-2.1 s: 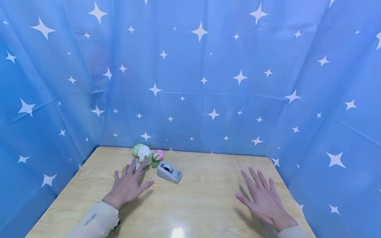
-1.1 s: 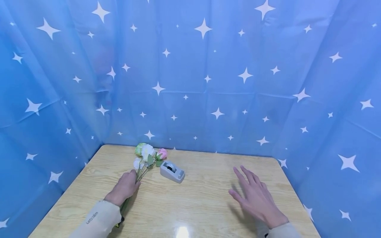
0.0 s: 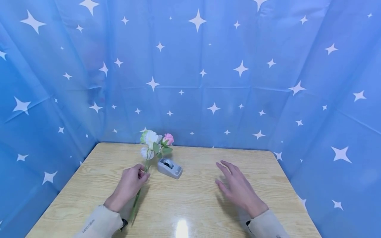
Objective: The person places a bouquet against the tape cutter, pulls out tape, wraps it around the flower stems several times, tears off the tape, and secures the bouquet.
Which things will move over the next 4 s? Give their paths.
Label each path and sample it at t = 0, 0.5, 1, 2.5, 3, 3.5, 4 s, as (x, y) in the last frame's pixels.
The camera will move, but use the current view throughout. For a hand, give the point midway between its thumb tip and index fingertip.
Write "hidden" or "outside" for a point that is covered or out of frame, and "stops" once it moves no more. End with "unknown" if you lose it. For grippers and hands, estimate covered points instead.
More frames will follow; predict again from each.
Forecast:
artificial flower bouquet: (149, 161) (161, 158) (176, 159) (193, 169) (195, 164) stops
left hand: (152, 174) (164, 172) (180, 173) (196, 181) (184, 165) (170, 160) (174, 164)
right hand: (221, 172) (215, 172) (211, 172) (202, 168) (200, 167) (189, 165) (182, 166)

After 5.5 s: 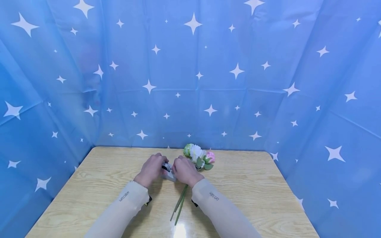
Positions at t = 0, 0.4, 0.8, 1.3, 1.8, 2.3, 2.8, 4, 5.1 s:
right hand: (179, 170) (179, 170) (178, 170) (176, 167) (177, 169) (179, 168) (181, 170) (189, 174) (196, 177)

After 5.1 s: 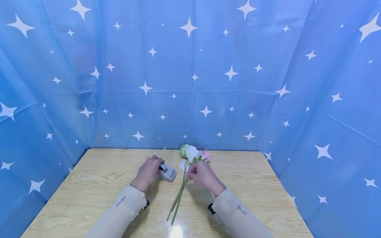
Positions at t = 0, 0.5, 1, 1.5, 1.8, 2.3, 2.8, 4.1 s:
left hand: (167, 167) (173, 175) (186, 194) (186, 194) (187, 192) (191, 191) (192, 190) (190, 187)

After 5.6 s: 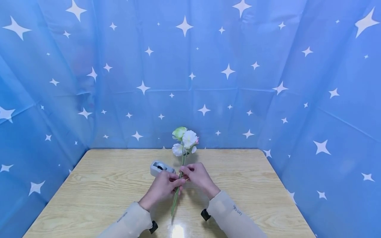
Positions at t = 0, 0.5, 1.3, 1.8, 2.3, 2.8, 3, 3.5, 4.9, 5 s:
left hand: (189, 183) (187, 184) (186, 182) (185, 184) (185, 183) (183, 182) (182, 182) (180, 182) stops
right hand: (185, 171) (184, 170) (185, 169) (185, 161) (185, 164) (184, 164) (183, 163) stops

